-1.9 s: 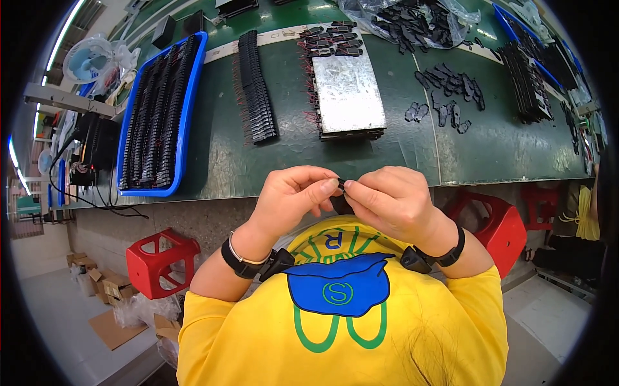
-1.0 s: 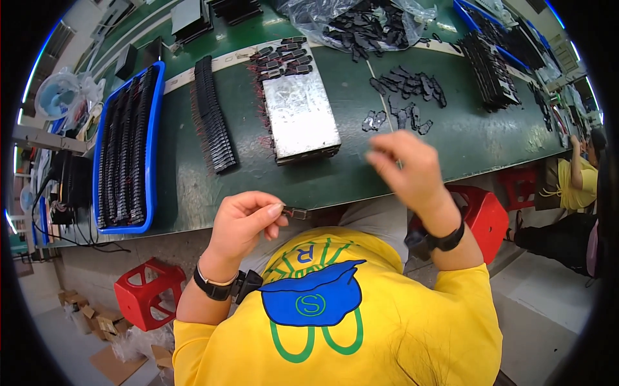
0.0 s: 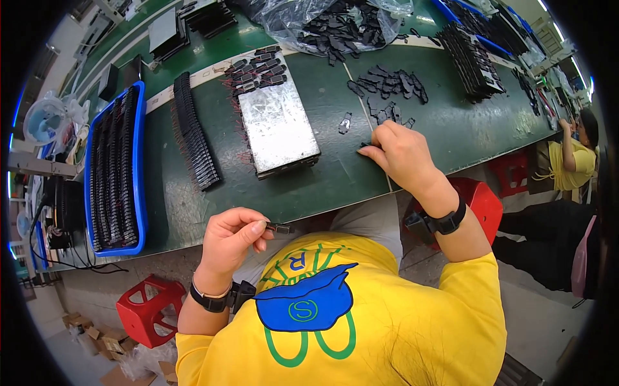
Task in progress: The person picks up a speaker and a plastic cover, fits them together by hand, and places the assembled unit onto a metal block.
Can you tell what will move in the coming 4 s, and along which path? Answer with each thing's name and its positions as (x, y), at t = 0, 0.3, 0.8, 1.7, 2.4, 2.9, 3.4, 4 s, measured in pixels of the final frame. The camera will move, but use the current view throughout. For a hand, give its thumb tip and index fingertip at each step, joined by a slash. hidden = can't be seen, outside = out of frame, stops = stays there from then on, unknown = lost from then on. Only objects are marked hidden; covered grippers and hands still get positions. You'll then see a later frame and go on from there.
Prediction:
small black wired speaker: (280, 228) (282, 228) (286, 217) (294, 212) (297, 214) stops
black plastic cover: (367, 146) (365, 161) (368, 162) (294, 212) (296, 215) stops
left hand: (257, 223)/(264, 221) (258, 225)/(264, 221) (265, 212)/(271, 212) (277, 209)/(285, 205) (280, 212)/(291, 212) (283, 214)/(293, 214) (285, 215)/(295, 215) (291, 228)/(290, 217)
right hand: (366, 151)/(378, 142) (363, 168)/(375, 155) (375, 169)/(377, 155) (313, 216)/(304, 202) (314, 220)/(308, 206) stops

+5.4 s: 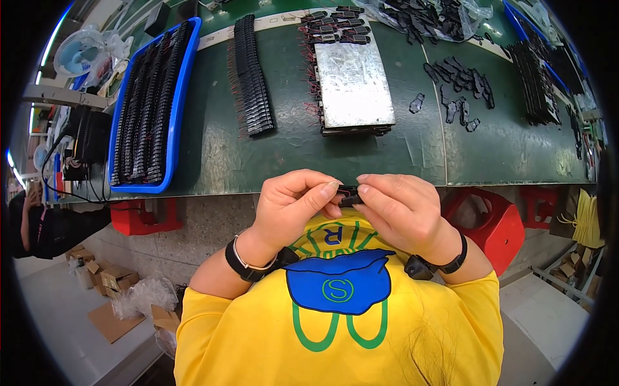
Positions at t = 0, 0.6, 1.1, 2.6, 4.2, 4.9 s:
left hand: (327, 187)/(336, 187) (331, 190)/(338, 189) (337, 201)/(341, 190) (339, 198)/(340, 182) (335, 204)/(341, 184) (339, 206)/(344, 186)

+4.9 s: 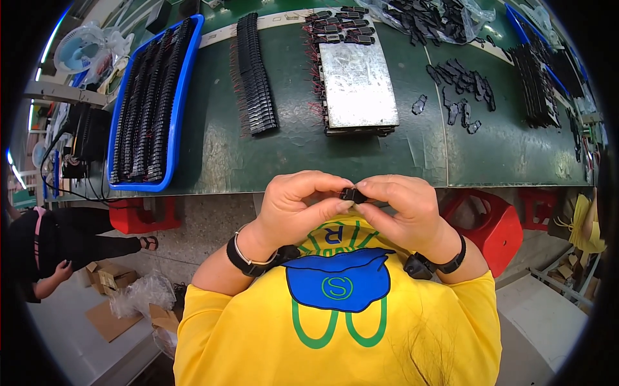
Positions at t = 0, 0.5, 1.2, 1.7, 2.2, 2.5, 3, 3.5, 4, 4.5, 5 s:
small black wired speaker: (351, 195) (350, 195) (351, 196) (346, 198) (340, 196) (338, 198) (274, 139) (271, 136) stops
black plastic cover: (354, 195) (351, 195) (353, 195) (348, 197) (342, 195) (340, 198) (274, 139) (271, 136) stops
small black wired speaker: (331, 39) (331, 39) (331, 39) (331, 39) (331, 39) (331, 39) (331, 39) (346, 37) (325, 138) (329, 176) (334, 183)
left hand: (342, 206)/(347, 186) (335, 200)/(335, 187) (345, 202)/(343, 187) (334, 203)/(332, 195) (326, 193)/(325, 181) (324, 206)/(326, 197) (266, 149)/(264, 142) (260, 144)/(255, 135) (297, 145)/(305, 136) (316, 170)/(320, 163) (322, 188)/(325, 180)
right hand: (363, 203)/(363, 189) (358, 202)/(360, 182) (360, 202)/(359, 191) (357, 202)/(353, 193) (355, 202)/(354, 193) (343, 204)/(343, 195) (386, 148)/(383, 134) (345, 44)/(344, 33) (340, 145)/(337, 128) (338, 185)/(333, 166) (345, 191)/(340, 176)

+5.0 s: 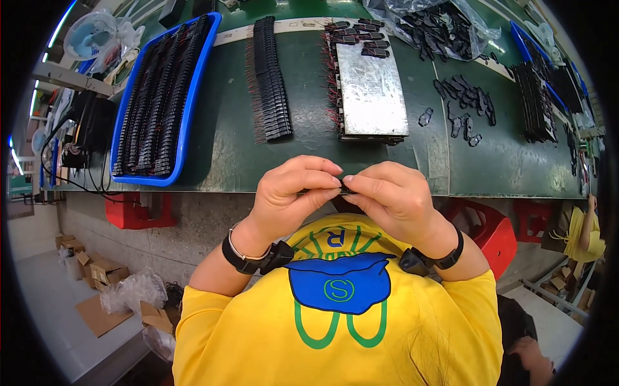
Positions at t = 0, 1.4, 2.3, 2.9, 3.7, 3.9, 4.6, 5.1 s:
small black wired speaker: (344, 187) (347, 191) (350, 203) (354, 189) (355, 190) (355, 191) (357, 203) (358, 206)
black plastic cover: (426, 117) (426, 117) (431, 142) (435, 146) (362, 192) (361, 193) (360, 202) (360, 205)
left hand: (332, 192)/(335, 184) (323, 182)/(329, 182) (324, 193)/(331, 192) (328, 181)/(335, 181) unknown
right hand: (353, 196)/(351, 181) (425, 125)/(433, 112) (439, 144)/(438, 135) (435, 158)/(439, 145) (373, 203)/(373, 185) (372, 203)/(372, 187) (370, 206)/(371, 188) (365, 213)/(366, 197)

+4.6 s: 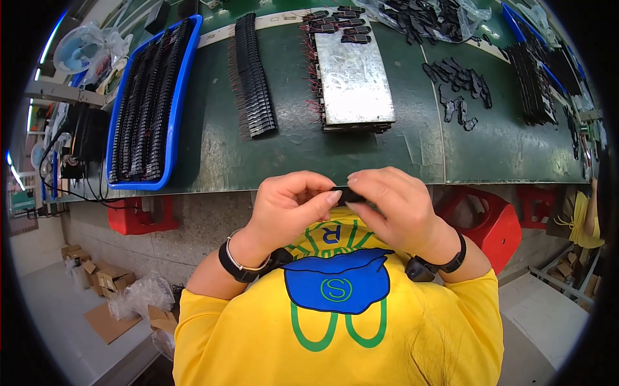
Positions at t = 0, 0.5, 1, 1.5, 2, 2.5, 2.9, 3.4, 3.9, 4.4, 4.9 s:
small black wired speaker: (345, 195) (346, 198) (345, 203) (336, 194) (330, 195) (267, 137) stops
black plastic cover: (348, 194) (348, 197) (346, 203) (338, 193) (332, 195) (267, 137) stops
small black wired speaker: (358, 39) (358, 39) (358, 39) (358, 39) (358, 39) (358, 39) (358, 45) (332, 162) (331, 179) (332, 177) (341, 181)
left hand: (334, 199)/(333, 191) (335, 204)/(331, 193) (338, 207)/(334, 198) (324, 200)/(321, 190) (318, 202)/(319, 191) (264, 146)/(259, 140) (262, 146)/(254, 135) (310, 159)/(317, 151) (317, 186)/(320, 176) (314, 171)/(325, 171) (326, 172)/(334, 175)
right hand: (360, 198)/(358, 179) (355, 205)/(354, 189) (353, 208)/(358, 197) (347, 204)/(347, 186) (336, 202)/(338, 191) (368, 113)/(375, 98) (370, 54)/(373, 39) (345, 171)/(345, 154) (344, 189)/(337, 173) (351, 187)/(345, 175) (355, 190)/(352, 178)

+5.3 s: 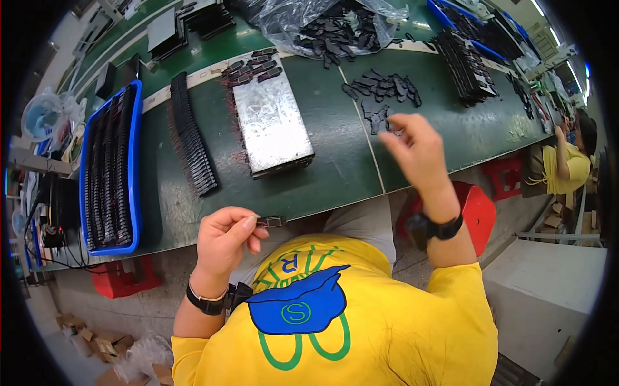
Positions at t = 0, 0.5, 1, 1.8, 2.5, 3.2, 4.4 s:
small black wired speaker: (273, 222) (271, 220) (272, 222) (286, 212) (281, 216) (282, 216) (286, 217)
black plastic cover: (389, 120) (388, 121) (398, 132) (372, 150) (283, 218) (284, 217) (307, 203)
left hand: (250, 219)/(257, 218) (247, 218)/(254, 217) (248, 220)/(255, 219) (259, 210)/(266, 210) (268, 211)/(278, 211) (266, 211)/(278, 211) (261, 213)/(272, 215)
right hand: (384, 141)/(389, 122) (400, 122)/(389, 111) (391, 143)/(389, 131) (375, 158)/(376, 144) (301, 220)/(288, 207) (303, 221)/(290, 208) (322, 214)/(316, 196)

